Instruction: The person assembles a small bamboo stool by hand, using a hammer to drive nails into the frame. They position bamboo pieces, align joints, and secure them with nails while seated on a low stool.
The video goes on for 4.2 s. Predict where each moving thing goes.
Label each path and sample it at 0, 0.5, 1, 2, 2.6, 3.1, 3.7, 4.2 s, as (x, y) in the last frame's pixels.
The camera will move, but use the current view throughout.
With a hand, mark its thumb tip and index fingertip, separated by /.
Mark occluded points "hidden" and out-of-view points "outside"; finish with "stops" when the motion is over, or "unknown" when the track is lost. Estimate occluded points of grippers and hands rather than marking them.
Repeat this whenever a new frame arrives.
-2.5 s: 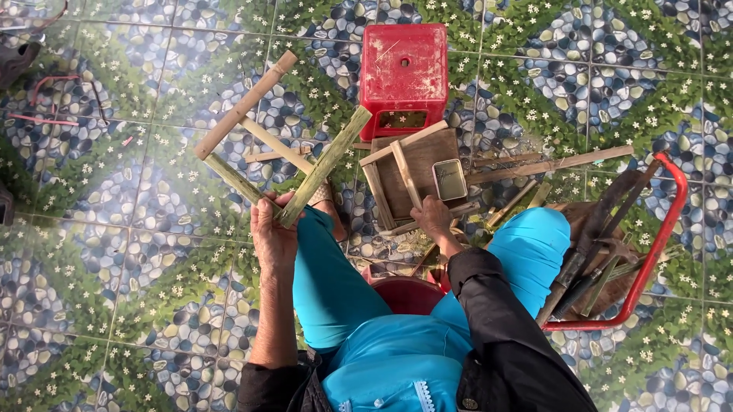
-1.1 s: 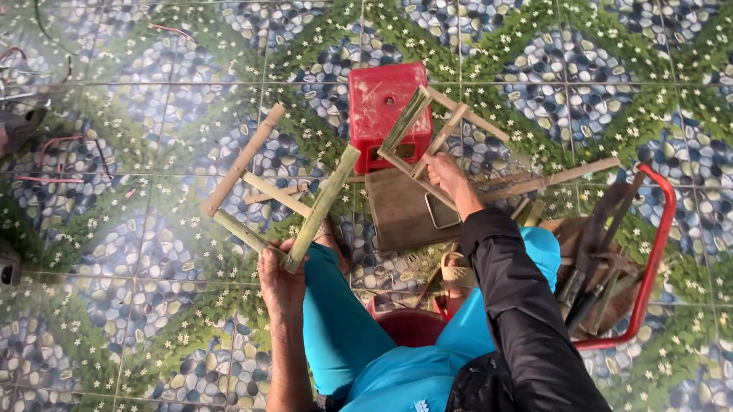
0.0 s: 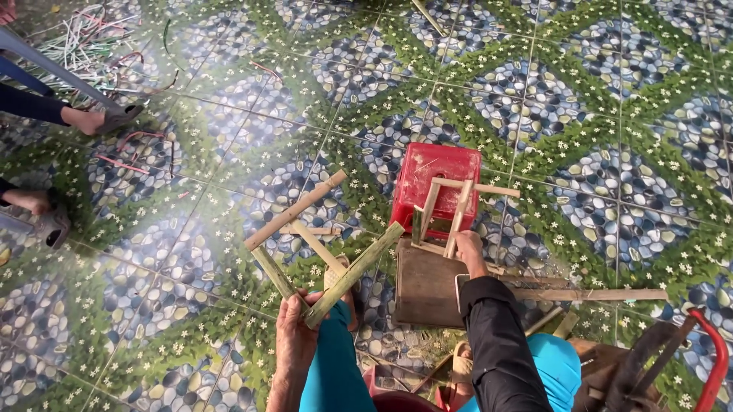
bamboo frame with thick green rail: (321, 248) (322, 254) (348, 268) (405, 298) (420, 291) (415, 289) (415, 294) (429, 289)
small rectangular nail tin: (462, 291) (462, 291) (462, 291) (466, 277) (643, 321) outside outside outside
left hand: (293, 300)/(305, 293) (296, 307)/(306, 298) (313, 316)/(321, 309) (368, 324)/(374, 325) (380, 315)/(386, 315) (377, 312)/(383, 311) (378, 317)/(383, 315) (393, 307)/(397, 309)
right hand: (455, 232)/(453, 240) (470, 240)/(473, 240) (498, 276)/(497, 268) (476, 289)/(485, 293) (644, 341)/(649, 349) outside outside outside

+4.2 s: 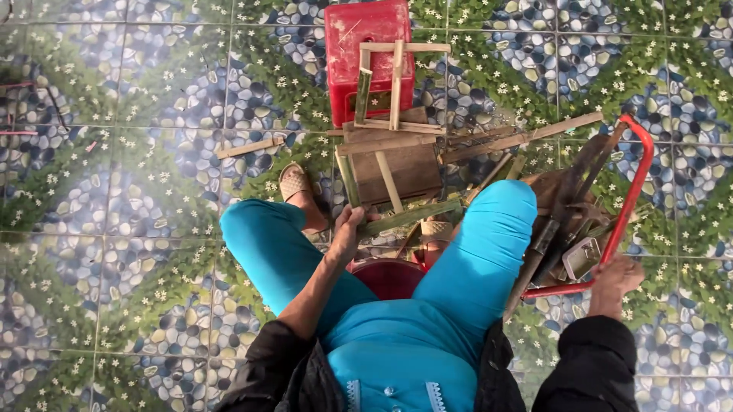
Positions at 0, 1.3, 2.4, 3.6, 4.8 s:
bamboo frame with thick green rail: (389, 183) (355, 190) (354, 206) (386, 168) (386, 167)
pale bamboo frame with green crosspiece: (393, 86) (398, 68) (402, 61) (402, 51) (402, 51)
left hand: (359, 210)/(364, 211) (337, 219)/(344, 221) (339, 232)/(344, 234) (360, 187)/(362, 188) (350, 183)/(364, 188)
right hand: (625, 261)/(620, 254) (381, 65)/(385, 57) (398, 43)/(396, 46) (435, 191)/(440, 185) (377, 213)/(376, 199)

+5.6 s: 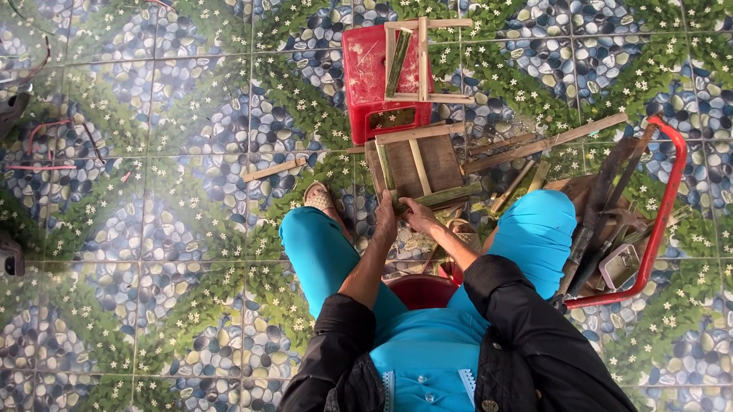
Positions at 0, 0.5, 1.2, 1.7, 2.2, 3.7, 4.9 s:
bamboo frame with thick green rail: (419, 166) (423, 167) (425, 165) (432, 154) stops
left hand: (384, 191)/(390, 191) (394, 192)/(390, 197) (397, 202)/(391, 197) (388, 204)/(389, 199) (384, 202)/(381, 198) (375, 220)/(374, 217) (375, 223)/(375, 220)
right hand: (402, 216)/(396, 202) (399, 218)/(400, 202) (440, 194)/(434, 183) (496, 180)/(509, 163) (573, 233)/(571, 225) (614, 259)/(609, 254) (622, 260)/(616, 256)

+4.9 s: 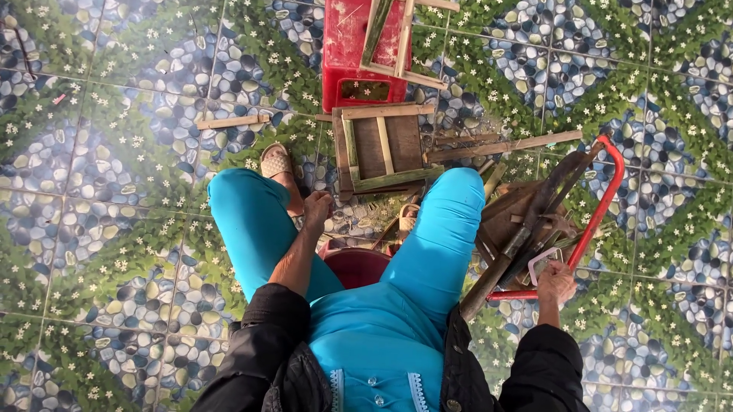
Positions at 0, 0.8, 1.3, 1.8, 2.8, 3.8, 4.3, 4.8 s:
small nail: hidden (439, 192) (434, 210) hidden hidden hidden hidden hidden
left hand: (331, 197)/(331, 194) (432, 188)/(437, 195) (434, 217)/(432, 213) (399, 177)/(403, 172) (342, 169)/(340, 170) (320, 174)/(319, 175) (321, 183)/(320, 182) (319, 182)/(317, 181)
right hand: (553, 268)/(549, 264) (447, 194)/(450, 188) (434, 215)/(439, 207) (529, 252)/(529, 257) (524, 255)/(534, 262) (543, 247)/(548, 235) (542, 249)/(539, 248) (538, 251)/(538, 247)

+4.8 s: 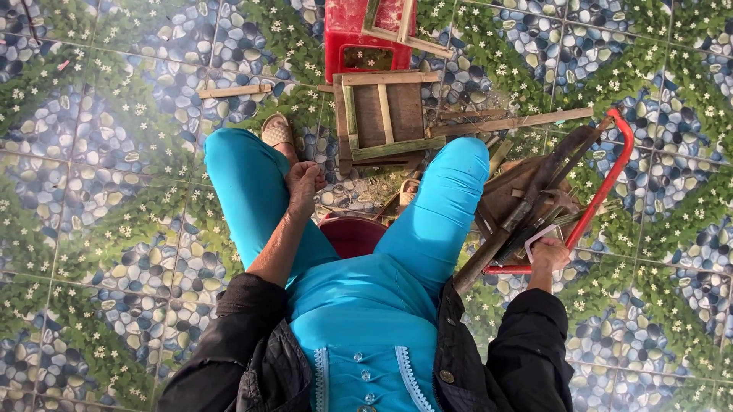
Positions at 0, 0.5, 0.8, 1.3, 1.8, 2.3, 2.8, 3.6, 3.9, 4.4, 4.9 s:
left hand: (317, 166)/(315, 165) (320, 167)/(318, 167) (321, 168)/(319, 167) (344, 172)/(340, 170) (404, 174)/(403, 170) (406, 177)/(405, 170) (405, 182)/(402, 169) (400, 196)/(409, 191) (379, 177)/(382, 173) (370, 166)/(369, 164) (355, 163)/(353, 162)
right hand: (541, 241)/(541, 237) (547, 245)/(545, 243) (560, 244)/(560, 242) (583, 204)/(595, 207) (425, 169)/(441, 163) (408, 169)/(419, 168) (412, 170)/(426, 166) (540, 171)/(551, 165) (596, 223)/(598, 220) (577, 235)/(576, 231) (525, 241)/(540, 247)

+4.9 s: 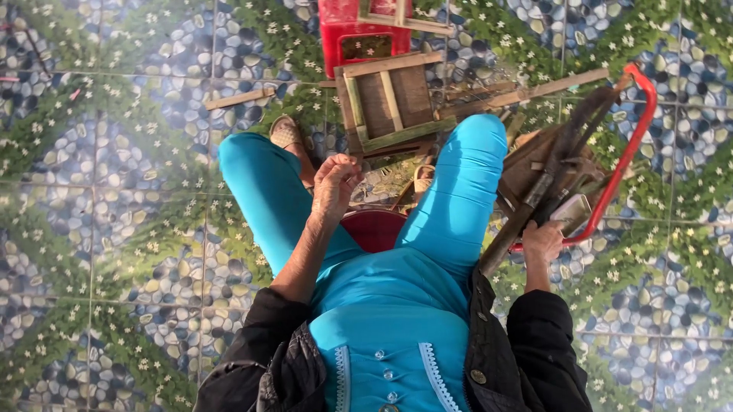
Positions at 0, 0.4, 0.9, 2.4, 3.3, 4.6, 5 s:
bamboo frame with thick green rail: (391, 101) (391, 101) (391, 101) (391, 101) (401, 112) stops
claw hammer with dark handle: (565, 195) (569, 204) (638, 216) (395, 171) (404, 176) (390, 178) (390, 177)
left hand: (348, 162)/(346, 160) (353, 166)/(352, 160) (352, 171)/(348, 167) (368, 162)/(368, 158) (364, 158)/(364, 155) (369, 158)/(369, 155) (371, 159)/(370, 157)
right hand: (533, 223)/(550, 228) (549, 224)/(565, 228) (587, 220)/(592, 224) (400, 189)/(408, 179) (400, 189)/(407, 193) (391, 194)/(395, 188) (393, 193)/(398, 188)

